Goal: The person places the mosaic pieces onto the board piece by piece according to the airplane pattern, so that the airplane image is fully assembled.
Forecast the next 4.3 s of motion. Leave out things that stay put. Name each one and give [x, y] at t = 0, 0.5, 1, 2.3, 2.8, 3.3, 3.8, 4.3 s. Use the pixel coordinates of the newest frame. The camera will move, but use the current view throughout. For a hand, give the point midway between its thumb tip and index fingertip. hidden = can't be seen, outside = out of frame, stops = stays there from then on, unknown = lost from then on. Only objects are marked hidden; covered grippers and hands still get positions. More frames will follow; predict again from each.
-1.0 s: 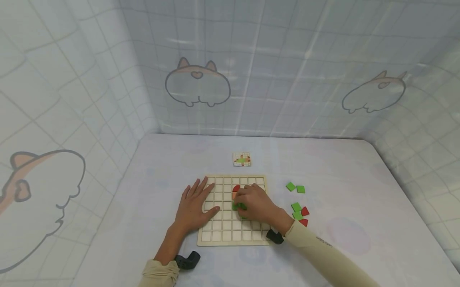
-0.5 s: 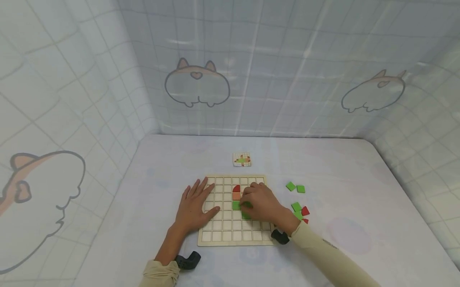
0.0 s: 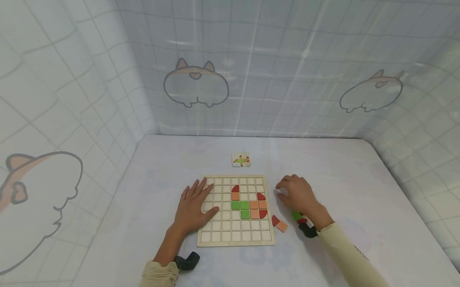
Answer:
green square tile: [300, 189] [301, 190] [283, 192] [235, 216] stops
orange square tile: [282, 226] [282, 226] [282, 226] hidden hidden [282, 226] [286, 238] [284, 243]
right hand: [272, 194] [293, 194] [276, 196] [227, 221] [251, 220] [274, 228] [280, 228] [278, 250]

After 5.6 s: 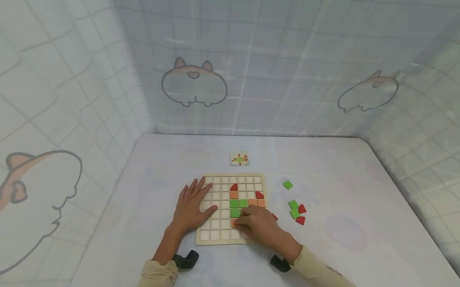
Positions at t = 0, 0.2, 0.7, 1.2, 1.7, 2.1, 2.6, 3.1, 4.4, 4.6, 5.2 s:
red quarter-circle tile: [275, 218] [275, 218] [275, 218] [275, 219] [257, 210] [246, 221] [238, 228] [235, 232] stops
right hand: [229, 230] [229, 230] [258, 221] [268, 223] [252, 211] [236, 219] [229, 229] [227, 234] [248, 226] [265, 222] [287, 212]

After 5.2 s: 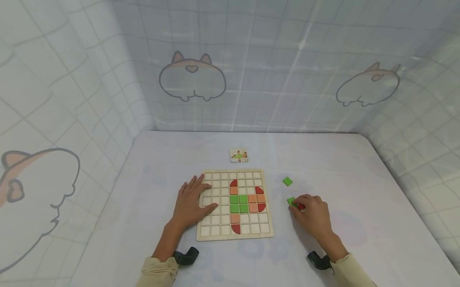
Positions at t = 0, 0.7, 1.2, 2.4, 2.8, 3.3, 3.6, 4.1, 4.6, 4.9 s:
green square tile: [292, 202] [269, 196] [229, 200] [225, 200] stops
green square tile: [287, 181] [287, 181] [287, 181] [287, 181] [287, 182] [287, 183] [273, 187] [231, 209] [224, 210] [223, 210]
right hand: [288, 208] [260, 199] [219, 204] [236, 197] [271, 184] [280, 185] [264, 191] [222, 212] [216, 215] [215, 212]

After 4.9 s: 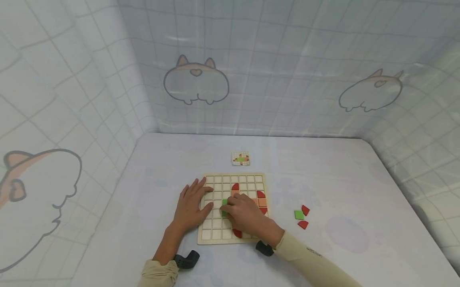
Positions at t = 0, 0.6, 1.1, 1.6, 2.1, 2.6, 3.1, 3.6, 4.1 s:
red quarter-circle tile: [305, 210] [305, 210] [305, 210] [306, 210] [302, 207] [266, 197] [222, 198] [217, 204] [218, 204]
left hand: [205, 198] [205, 198] [204, 197] [194, 190] [188, 192] [190, 195] unknown
right hand: [217, 215] [223, 218] [261, 214] [302, 211] [295, 212] [259, 200] [216, 197] [211, 204] [227, 205]

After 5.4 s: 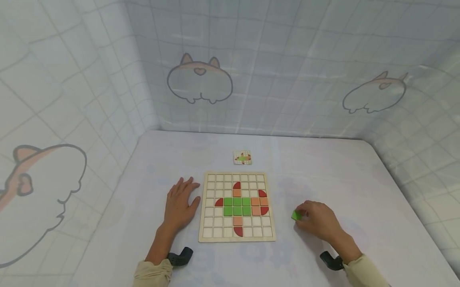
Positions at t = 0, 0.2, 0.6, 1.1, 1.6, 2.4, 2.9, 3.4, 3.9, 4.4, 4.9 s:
green square tile: [296, 215] [280, 209] [242, 210] [220, 212] stops
red quarter-circle tile: [307, 227] [307, 227] [307, 227] [307, 227] [307, 227] [307, 227] [307, 229] [297, 227] [253, 191] [212, 205] [207, 212]
right hand: [292, 219] [276, 212] [234, 213] [214, 216] [209, 218] [268, 229] [299, 234] [289, 231] [246, 194] [207, 207] [201, 214]

